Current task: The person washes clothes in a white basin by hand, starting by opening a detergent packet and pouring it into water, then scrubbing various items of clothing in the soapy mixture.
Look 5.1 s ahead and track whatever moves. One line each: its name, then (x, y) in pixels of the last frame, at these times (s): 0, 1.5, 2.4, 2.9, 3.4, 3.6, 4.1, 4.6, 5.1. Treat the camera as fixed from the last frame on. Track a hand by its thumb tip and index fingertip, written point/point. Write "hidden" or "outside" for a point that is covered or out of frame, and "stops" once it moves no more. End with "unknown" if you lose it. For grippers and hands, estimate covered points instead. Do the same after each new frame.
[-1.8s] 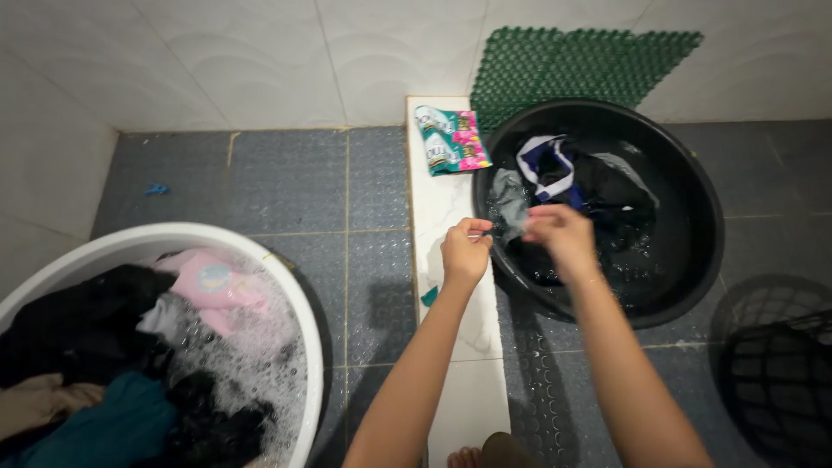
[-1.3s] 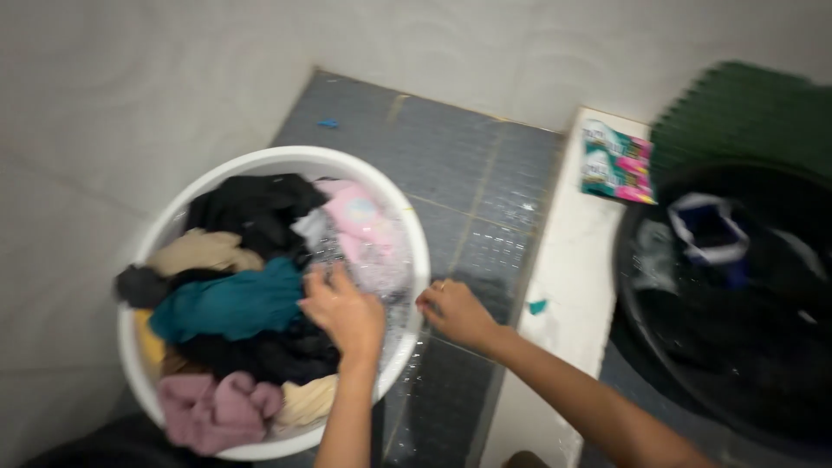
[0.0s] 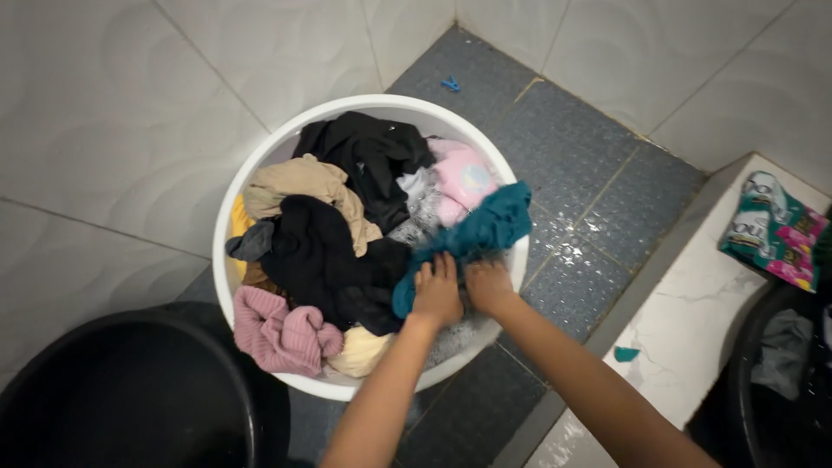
teal garment: (465, 244) (456, 284) (511, 242) (481, 280) (529, 302) (536, 319) (536, 352) (667, 307) outside
left hand: (454, 297)/(444, 252) (447, 308)/(449, 264) (481, 284)/(459, 241) (499, 309)/(469, 227) (464, 249)/(485, 248) (505, 271)/(524, 277) (524, 303)/(534, 313) (584, 301)/(593, 312) (754, 342)/(765, 340)
right hand: (468, 282)/(470, 268) (477, 288)/(466, 265) (581, 164)/(567, 171) (500, 257)/(455, 271) (553, 279)/(533, 264) (544, 323)/(543, 305) (539, 363)/(544, 348) (715, 304)/(675, 294) outside

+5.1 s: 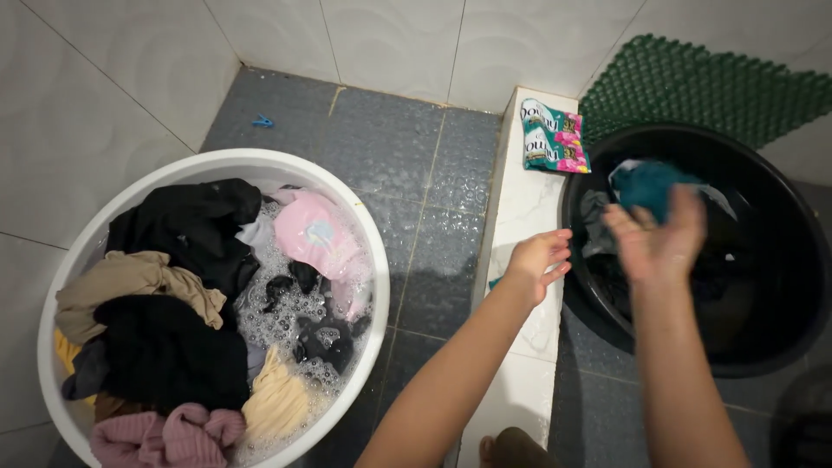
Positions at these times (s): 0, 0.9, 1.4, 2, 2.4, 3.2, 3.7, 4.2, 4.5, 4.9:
teal garment: (653, 189) (609, 232) stops
small black garment: (169, 351) (148, 370) (302, 289) (328, 323) (337, 329) (298, 312) (294, 308) (340, 305) (483, 252) (680, 197)
left hand: (558, 239)/(567, 233) (238, 358)/(140, 356) (289, 316)/(265, 305) (342, 352)/(321, 318) (342, 345)/(336, 323) (311, 335)/(278, 282) (282, 288)/(289, 291) (318, 288)/(335, 281) (459, 234)/(446, 239) (608, 201)/(598, 195)
right hand: (684, 197)/(671, 186) (326, 369)/(311, 341) (349, 312)/(331, 274) (371, 328)/(363, 310) (357, 308)/(358, 308) (325, 278)/(285, 298) (327, 274)/(329, 275) (351, 278)/(352, 276) (507, 232)/(493, 235) (737, 219)/(681, 199)

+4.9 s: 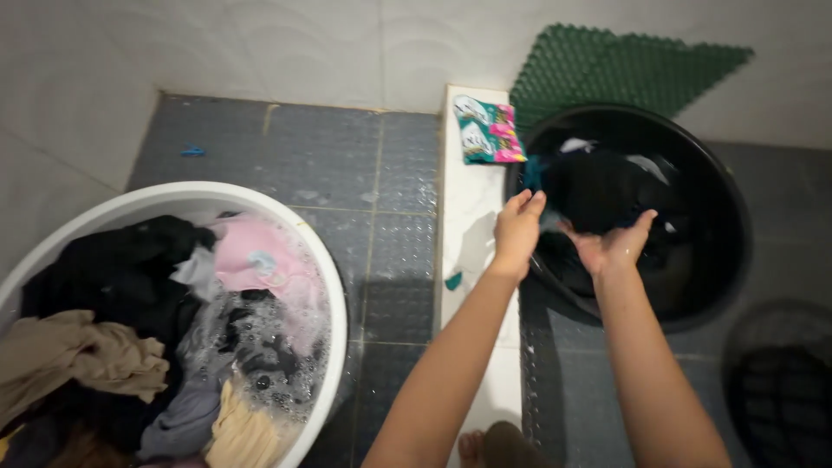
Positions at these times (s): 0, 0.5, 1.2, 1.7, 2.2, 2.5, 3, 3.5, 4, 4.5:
small black garment: (598, 191) (565, 241) stops
dusty pink ribbed garment: outside outside outside (184, 440) (267, 368) (317, 360) (291, 371) (235, 344) (246, 360) (244, 368)
left hand: (538, 201)/(531, 196) (425, 282)/(420, 275) outside (110, 450)/(116, 434) (256, 407)/(223, 381) (315, 401)/(295, 367) (332, 386)/(319, 361) (262, 363)/(215, 336) (299, 400)/(217, 350) (222, 359)/(240, 347)
right hand: (651, 205)/(603, 192) (428, 284)/(425, 275) outside/(236, 466) (269, 411)/(254, 374) (304, 332)/(278, 316) (326, 339)/(324, 318) (326, 350)/(321, 343) (286, 288)/(276, 282) (300, 310)/(279, 321) (260, 340)/(258, 331)

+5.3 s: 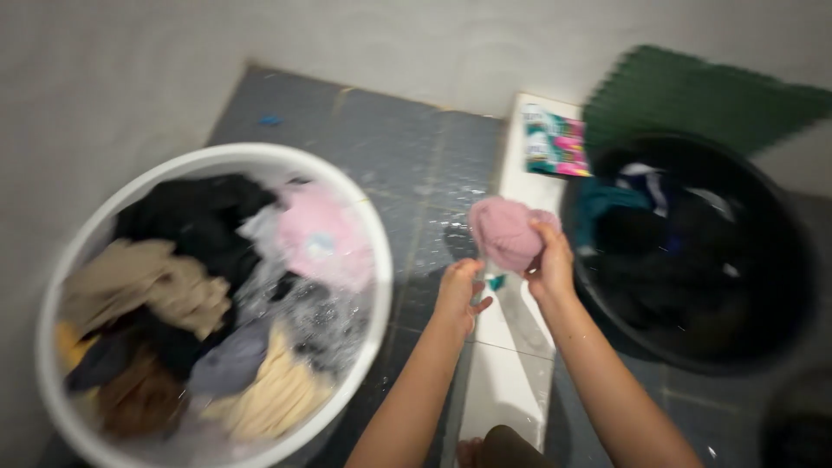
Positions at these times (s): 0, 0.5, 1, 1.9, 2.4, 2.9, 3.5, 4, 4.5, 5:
dusty pink ribbed garment: (508, 233) (667, 222) (617, 292) stops
cream yellow garment: (273, 391) (273, 391) (273, 391) (315, 387) (127, 337) (280, 343) (334, 332) (298, 317) (305, 303) (304, 302)
left hand: (478, 263)/(476, 260) (563, 253)/(565, 248) (372, 334)/(362, 319) (337, 370)/(324, 369) (70, 327)/(7, 301) (197, 377)/(171, 387) (357, 356)/(336, 337) (323, 337)/(284, 288) (298, 333)/(267, 298) (296, 310)/(266, 269)
right hand: (536, 225)/(541, 224) (606, 226)/(602, 219) (387, 327)/(384, 319) (340, 366)/(339, 365) (310, 279)/(299, 267) (347, 286)/(337, 257) (353, 334)/(354, 330) (321, 259)/(314, 265) (366, 225)/(359, 232) (341, 269)/(310, 274)

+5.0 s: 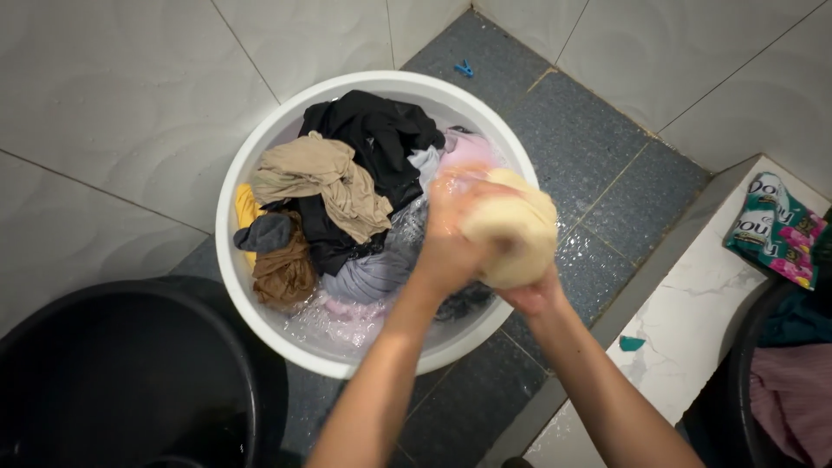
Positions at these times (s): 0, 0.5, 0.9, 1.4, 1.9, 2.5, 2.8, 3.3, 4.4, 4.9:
cream yellow garment: (511, 231) (450, 270) (486, 306) (697, 295) outside outside stops
light pink printed garment bundle: (468, 152) (468, 152) (468, 152) (468, 152) (468, 152) (508, 161) (488, 188) (470, 218) (479, 223) (441, 243)
left hand: (506, 236)/(496, 181) (441, 241)/(464, 242) (478, 258)/(501, 273) (660, 257)/(698, 269) (811, 312)/(817, 320) (496, 212)/(476, 167) (457, 256)/(447, 249) (444, 281)/(441, 266) (399, 218)/(391, 208) (448, 270)/(451, 241)
right hand: (530, 215)/(492, 204) (445, 294)/(451, 275) (492, 332)/(501, 314) (799, 298)/(771, 282) outside (518, 258)/(518, 236) (472, 274)/(478, 230) (466, 292)/(474, 269) (530, 213)/(526, 178) (458, 261)/(459, 249)

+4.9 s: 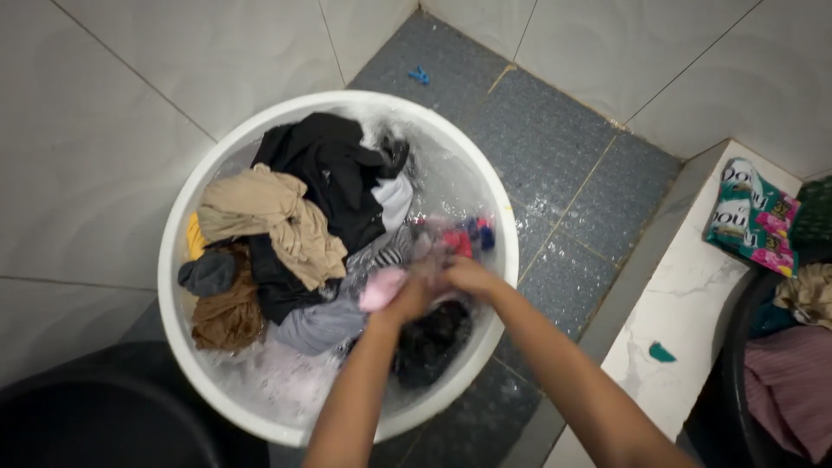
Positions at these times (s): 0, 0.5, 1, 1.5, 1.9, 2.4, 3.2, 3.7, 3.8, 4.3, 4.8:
light pink printed garment bundle: (419, 266) (407, 263) (527, 271) (400, 273) (394, 311) (495, 263) outside stops
wet black garment: (432, 341) (432, 341) (432, 341) (432, 341) (432, 341) (432, 341) (432, 341) (454, 285) (450, 281) (447, 308) (469, 273)
left hand: (429, 293)/(429, 262) (426, 281)/(426, 244) (540, 307)/(566, 261) (421, 246)/(432, 234) (433, 301)/(438, 298) (551, 255)/(557, 257) (657, 277)/(653, 247) (444, 314)/(434, 291) (431, 316)/(424, 295) (443, 254)/(434, 250) (397, 262)/(386, 191)
right hand: (438, 282)/(438, 267) (477, 248)/(478, 246) (585, 271)/(515, 233) (432, 322)/(427, 290) (403, 392)/(373, 380) (597, 286)/(581, 275) (741, 290)/(734, 270) (450, 307)/(444, 279) (442, 307)/(437, 270) (434, 289)/(443, 245) (504, 199)/(502, 204)

